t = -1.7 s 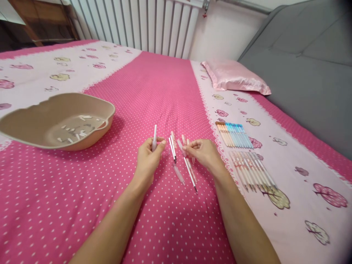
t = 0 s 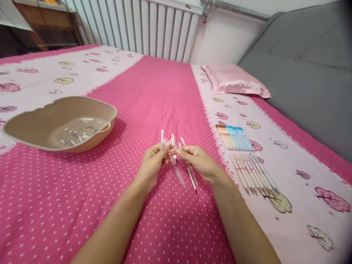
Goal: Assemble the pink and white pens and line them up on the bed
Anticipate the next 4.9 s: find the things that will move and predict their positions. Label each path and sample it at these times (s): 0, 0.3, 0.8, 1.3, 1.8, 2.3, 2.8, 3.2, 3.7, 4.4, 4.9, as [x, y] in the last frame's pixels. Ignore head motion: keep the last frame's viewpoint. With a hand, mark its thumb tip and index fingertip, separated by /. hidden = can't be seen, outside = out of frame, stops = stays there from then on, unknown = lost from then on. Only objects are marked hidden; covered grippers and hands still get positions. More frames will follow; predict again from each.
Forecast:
pink pen barrel: [175, 150] [169, 150] [170, 149] [172, 151] [182, 143] [194, 137] [194, 135] [187, 138] stops
translucent pen grip with white refill: [162, 142] [152, 144] [154, 144] [159, 146] [165, 149] [178, 159] [179, 157] [175, 159] [178, 158] stops
left hand: [172, 142]/[173, 151] [159, 139]/[162, 144] [161, 140]/[165, 146] [166, 144]/[171, 149] [169, 144]/[176, 152] [181, 157]/[184, 166] [181, 157]/[183, 167] [179, 156]/[187, 164] [184, 158]/[187, 166] [187, 161]/[186, 165] [187, 158]/[188, 163]
right hand: [175, 151]/[172, 157] [180, 154]/[171, 146] [175, 154]/[177, 151] [172, 153]/[179, 155] [182, 145]/[180, 145] [192, 137]/[191, 138] [190, 136]/[190, 138] [181, 143]/[180, 142] [183, 143]/[182, 142] [180, 145]/[186, 146] [179, 145]/[182, 142]

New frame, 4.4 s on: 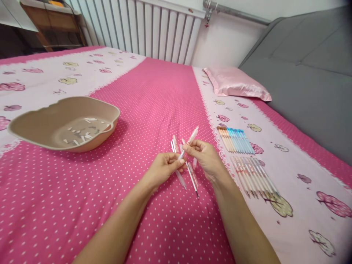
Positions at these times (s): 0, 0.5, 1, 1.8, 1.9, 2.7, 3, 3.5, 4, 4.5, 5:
pink pen barrel: [191, 139] [189, 137] [188, 137] [187, 136] [186, 136] [186, 137] [187, 136] [161, 127] [163, 126] [177, 129] [188, 136]
translucent pen grip with white refill: [180, 158] [181, 157] [179, 156] [180, 156] [180, 160] [182, 161] [183, 161] [167, 150] [167, 149] [174, 149] [180, 156]
left hand: [188, 162]/[188, 166] [189, 160]/[190, 164] [188, 158]/[189, 162] [188, 158]/[190, 164] [187, 157]/[191, 163] [189, 160]/[191, 168] [190, 161]/[189, 171] [170, 143]/[176, 148] [172, 143]/[174, 147] [183, 154]/[179, 157] [188, 161]/[185, 167]
right hand: [182, 146]/[187, 148] [181, 147]/[184, 143] [183, 146]/[181, 148] [182, 145]/[179, 146] [183, 144]/[178, 145] [181, 148]/[182, 151] [180, 148]/[185, 152] [196, 136]/[194, 136] [198, 135]/[197, 135] [188, 141]/[188, 140] [182, 148]/[183, 148]

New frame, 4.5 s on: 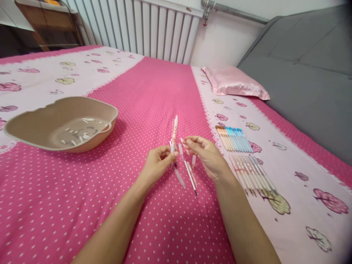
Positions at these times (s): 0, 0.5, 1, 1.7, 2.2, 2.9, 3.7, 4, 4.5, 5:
pink pen barrel: [175, 128] [186, 135] [185, 136] [194, 135] [194, 133] [200, 134] [205, 137] [203, 139] [200, 148] [200, 140]
translucent pen grip with white refill: [173, 149] [179, 156] [180, 159] [200, 152] [198, 149] [187, 150] [174, 150] [169, 151] [169, 158] [169, 158]
translucent pen grip: [194, 160] [194, 160] [194, 160] [194, 160] [194, 160] [194, 160] [194, 160] [194, 160] [193, 158] [191, 149]
left hand: [181, 153]/[178, 156] [186, 161]/[184, 167] [187, 158]/[186, 160] [192, 159]/[186, 155] [188, 156]/[183, 153] [181, 152]/[178, 163] [175, 154]/[171, 163] [170, 156]/[166, 161] [166, 155]/[165, 160] [170, 147]/[167, 148]
right hand: [186, 141]/[186, 139] [180, 147]/[181, 148] [181, 146]/[182, 142] [180, 147]/[186, 143] [183, 144]/[188, 137] [190, 139]/[192, 134] [199, 141]/[200, 138] [199, 141]/[201, 145] [195, 149]/[200, 157] [190, 141]/[191, 154]

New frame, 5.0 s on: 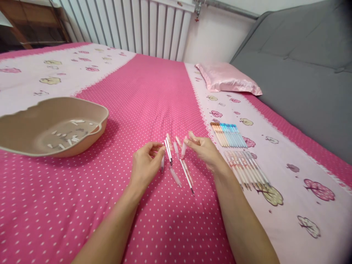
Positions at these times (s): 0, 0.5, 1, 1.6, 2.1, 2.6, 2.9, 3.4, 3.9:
pink pen barrel: [194, 139] [186, 142] [184, 155] [211, 130] [225, 127] [218, 127] [213, 128] [194, 137] [184, 150]
translucent pen grip: [184, 148] [159, 143] [152, 142] [164, 150] [171, 153] [172, 153] [173, 153] [172, 148] [169, 149]
white pen refill: [187, 176] [187, 176] [187, 177] [192, 146] [194, 135] [189, 137] [187, 138] [178, 139] [175, 140]
left hand: [163, 147]/[161, 148] [167, 146]/[163, 143] [158, 143]/[158, 144] [169, 149]/[170, 150] [174, 155]/[177, 152] [175, 155]/[178, 155] [176, 155]/[178, 155] [175, 153]/[176, 155] [172, 153]/[173, 154]
right hand: [184, 140]/[186, 153] [174, 150]/[177, 152] [179, 165]/[188, 165] [197, 130]/[205, 139] [210, 122]/[210, 127] [202, 124]/[203, 127] [196, 127]/[197, 129] [180, 139]/[178, 139] [182, 159]/[186, 161]

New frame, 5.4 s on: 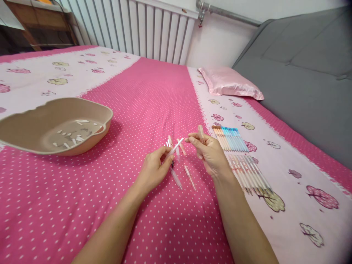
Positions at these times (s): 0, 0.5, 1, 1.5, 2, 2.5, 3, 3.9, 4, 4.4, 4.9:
pink pen barrel: [202, 135] [184, 145] [184, 142] [183, 141] [181, 142] [182, 144] [190, 138] [187, 137] stops
translucent pen grip: [172, 152] [162, 151] [161, 151] [162, 151] [162, 151] [162, 150] [166, 152] [167, 152] [168, 152] [171, 153] [174, 153]
white pen refill: [178, 144] [171, 142] [169, 142] [170, 143] [170, 143] [169, 141] [174, 146] [173, 148] [173, 148] hidden hidden
left hand: [174, 155]/[174, 157] [174, 152]/[165, 160] [171, 152]/[168, 156] [171, 153]/[169, 156] [170, 152]/[166, 158] [172, 150]/[162, 159] [169, 151]/[165, 163] [169, 153]/[170, 162] [171, 153]/[172, 161] [174, 155]/[176, 162] [178, 159]/[180, 161]
right hand: [189, 138]/[190, 136] [174, 148]/[174, 150] [182, 139]/[180, 142] [182, 139]/[180, 140] [179, 141]/[176, 141] [180, 141]/[179, 142] [189, 135]/[187, 136] [181, 138]/[178, 138] [180, 139]/[178, 139] [178, 142]/[176, 140] [177, 142]/[182, 144]

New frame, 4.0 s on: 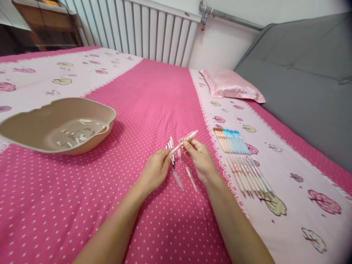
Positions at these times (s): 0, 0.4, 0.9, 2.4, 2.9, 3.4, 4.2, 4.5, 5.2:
translucent pen grip: [170, 153] [173, 154] [176, 154] stops
left hand: [173, 154]/[174, 162] [176, 156]/[178, 163] [180, 160]/[182, 162] [179, 158]/[180, 165] [180, 158]/[181, 165] [182, 160]/[184, 165] [180, 158]/[182, 165] [180, 157]/[182, 166] [181, 160]/[181, 167]
right hand: [183, 140]/[180, 140] [180, 143]/[178, 141] [180, 143]/[184, 146] [181, 145]/[178, 135] [180, 145]/[178, 138] [179, 147]/[180, 140] [180, 145]/[175, 137] [179, 146]/[176, 139] [177, 148]/[180, 143]

